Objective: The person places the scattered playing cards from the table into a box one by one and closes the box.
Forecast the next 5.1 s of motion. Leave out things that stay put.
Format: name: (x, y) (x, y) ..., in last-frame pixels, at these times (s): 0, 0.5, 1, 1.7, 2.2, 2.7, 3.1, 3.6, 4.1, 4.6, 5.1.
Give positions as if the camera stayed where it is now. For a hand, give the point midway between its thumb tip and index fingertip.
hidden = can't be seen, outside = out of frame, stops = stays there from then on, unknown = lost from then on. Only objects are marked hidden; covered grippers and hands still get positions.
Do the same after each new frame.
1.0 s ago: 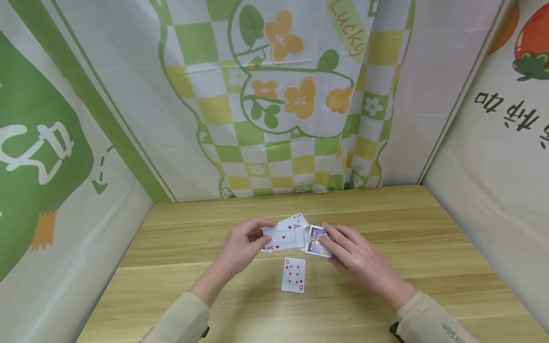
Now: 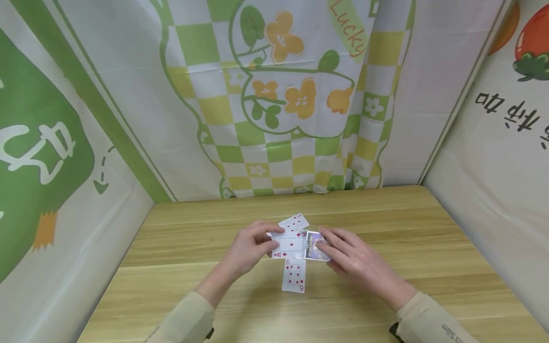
ace of diamonds card: (290, 245) (295, 243) (298, 244) (301, 245) (304, 245) hidden hidden hidden hidden hidden hidden
left hand: (274, 235) (274, 233) (281, 235) (286, 244) (283, 248) (264, 235) (256, 234) (256, 234) (257, 238) (253, 240) (245, 248)

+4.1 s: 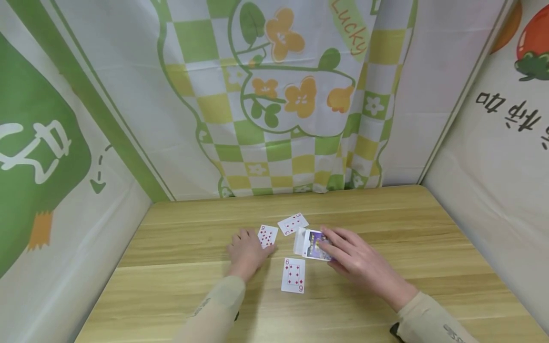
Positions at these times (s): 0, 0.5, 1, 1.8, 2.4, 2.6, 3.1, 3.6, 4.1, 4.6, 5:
nine of diamonds card: (267, 237) (265, 238) (259, 245) (257, 248) (255, 240) (260, 234) (271, 229) (280, 233) (285, 240) stops
left hand: (256, 238) (252, 240) (244, 248) (241, 250) (243, 237) (246, 231) (255, 225) (264, 230) (270, 237) stops

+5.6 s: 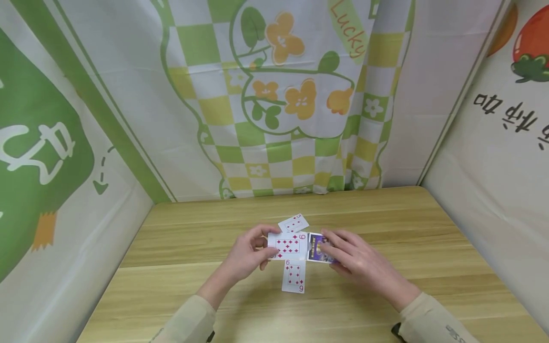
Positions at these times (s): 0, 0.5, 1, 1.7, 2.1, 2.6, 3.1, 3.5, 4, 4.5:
nine of diamonds card: (287, 246) (291, 248) (295, 246) (298, 247) (299, 247) (302, 247) (303, 247) hidden hidden hidden
left hand: (271, 241) (275, 241) (279, 243) (283, 246) (284, 249) (288, 250) (291, 253) (289, 252) (285, 252) (289, 270)

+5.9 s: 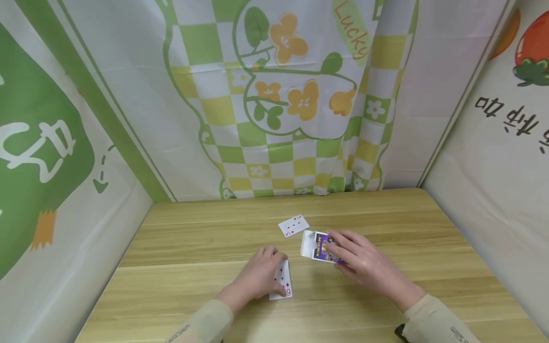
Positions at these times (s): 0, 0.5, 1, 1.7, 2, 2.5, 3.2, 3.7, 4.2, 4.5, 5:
six of diamonds card: (280, 280) (273, 273) (270, 266) (275, 246) (277, 239) (282, 235) (293, 241) (294, 246) (299, 246) (301, 246) (303, 248)
left hand: (279, 272) (271, 258) (264, 251) (257, 236) (256, 231) (260, 230) (271, 234) (273, 237) (279, 237) (283, 239) (287, 242)

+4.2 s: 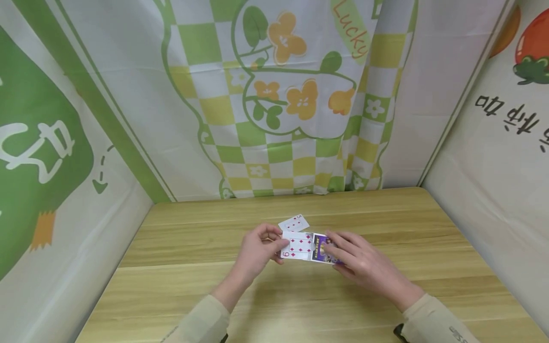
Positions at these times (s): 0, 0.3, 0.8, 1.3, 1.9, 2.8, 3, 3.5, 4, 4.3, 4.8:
six of diamonds card: (298, 246) (301, 246) (303, 247) (306, 248) (309, 250) hidden hidden hidden hidden hidden hidden
left hand: (279, 237) (283, 239) (286, 242) (291, 246) (295, 252) (282, 235) (282, 233) (287, 231) (287, 231) (287, 227) (283, 228)

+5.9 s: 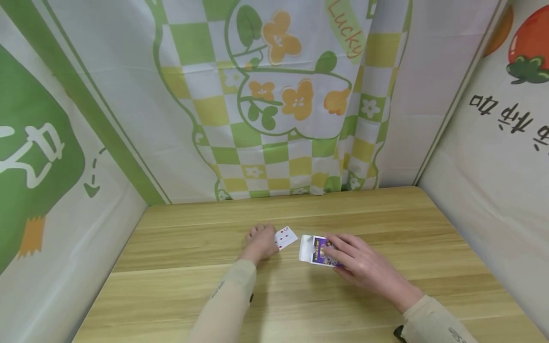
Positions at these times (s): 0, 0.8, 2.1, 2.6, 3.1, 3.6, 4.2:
three of diamonds card: (284, 238) (282, 242) (273, 232) (276, 239) (280, 246) (285, 248) (289, 252)
left hand: (267, 241) (264, 243) (259, 228) (258, 236) (263, 241) (268, 244) (271, 247)

